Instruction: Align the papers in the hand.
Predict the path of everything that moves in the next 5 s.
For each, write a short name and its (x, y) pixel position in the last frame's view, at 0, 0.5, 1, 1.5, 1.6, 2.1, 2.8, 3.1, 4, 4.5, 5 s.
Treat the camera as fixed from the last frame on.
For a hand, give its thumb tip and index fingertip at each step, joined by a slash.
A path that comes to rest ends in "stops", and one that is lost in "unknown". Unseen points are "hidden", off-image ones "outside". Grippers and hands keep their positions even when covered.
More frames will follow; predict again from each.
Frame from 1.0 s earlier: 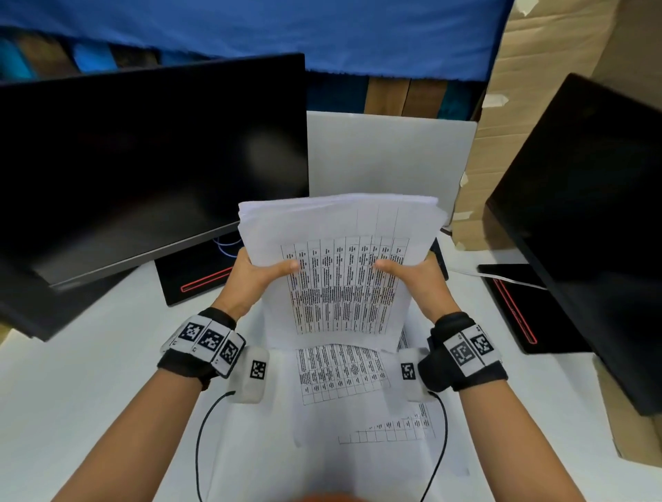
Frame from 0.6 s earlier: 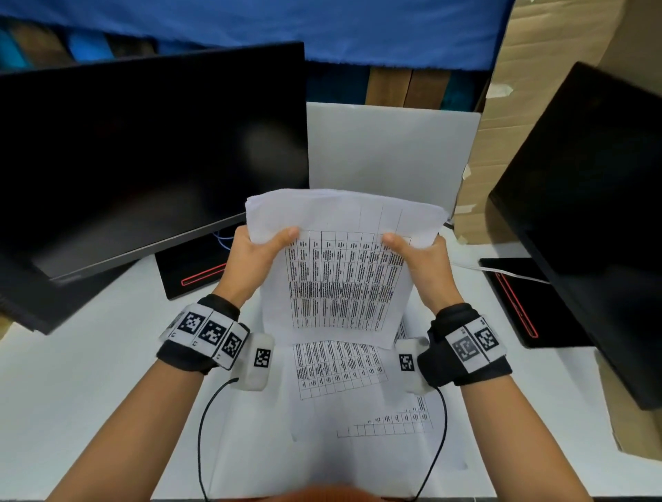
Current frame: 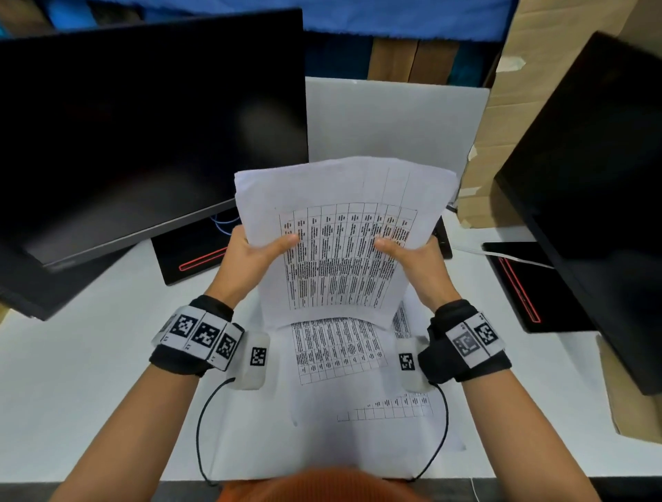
thick stack of printed papers: (341, 246) (294, 244) (261, 251) (248, 251) (246, 249) (274, 249) (331, 273) (340, 255) (341, 244) stops
few loose printed sheets: (350, 357) (350, 357) (331, 350) (328, 328) (345, 308) (366, 213) (313, 242) (317, 203) hidden hidden hidden
left hand: (299, 238)/(297, 217) (259, 261)/(262, 257) (228, 272)/(227, 263) (215, 273)/(211, 260) (214, 271)/(210, 260) (251, 261)/(251, 252) (234, 240)/(279, 238) (290, 243)/(279, 218) (306, 234)/(307, 207) (302, 215)/(300, 185) (288, 182)/(297, 176)
right hand: (373, 241)/(385, 225) (386, 294)/(410, 282) (360, 339)/(412, 309) (379, 323)/(383, 314) (401, 309)/(405, 298) (460, 244)/(465, 222) (381, 256)/(393, 238) (380, 247)/(390, 226) (377, 231)/(385, 208) (381, 218)/(390, 195) (394, 187)/(398, 181)

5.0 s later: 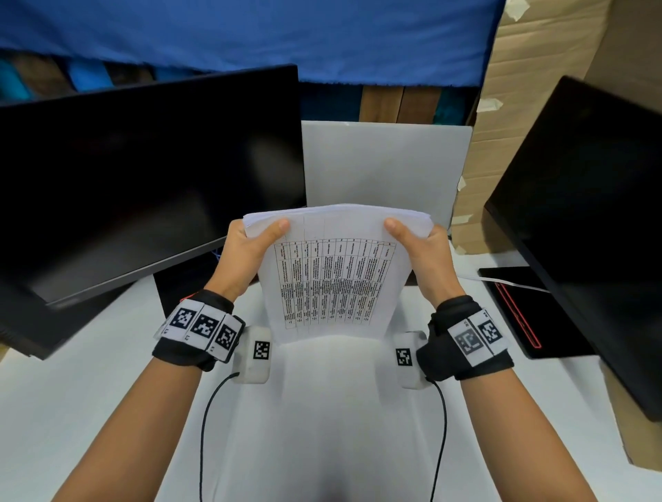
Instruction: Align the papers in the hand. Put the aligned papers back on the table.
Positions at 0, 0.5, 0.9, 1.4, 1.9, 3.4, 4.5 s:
thick stack of printed papers: (334, 273) (332, 278) (325, 286) (327, 286) (326, 287) (431, 333) (460, 350)
left hand: (286, 219)/(294, 213) (298, 246)/(299, 227) (291, 258)/(294, 231) (294, 267)/(293, 243) (289, 274)/(289, 250) (393, 331)/(392, 323) (417, 352)/(415, 349)
right hand: (386, 221)/(390, 216) (369, 258)/(371, 241) (366, 261)/(370, 241) (360, 268)/(365, 246) (357, 278)/(364, 255) (469, 342)/(470, 340) (498, 352)/(516, 356)

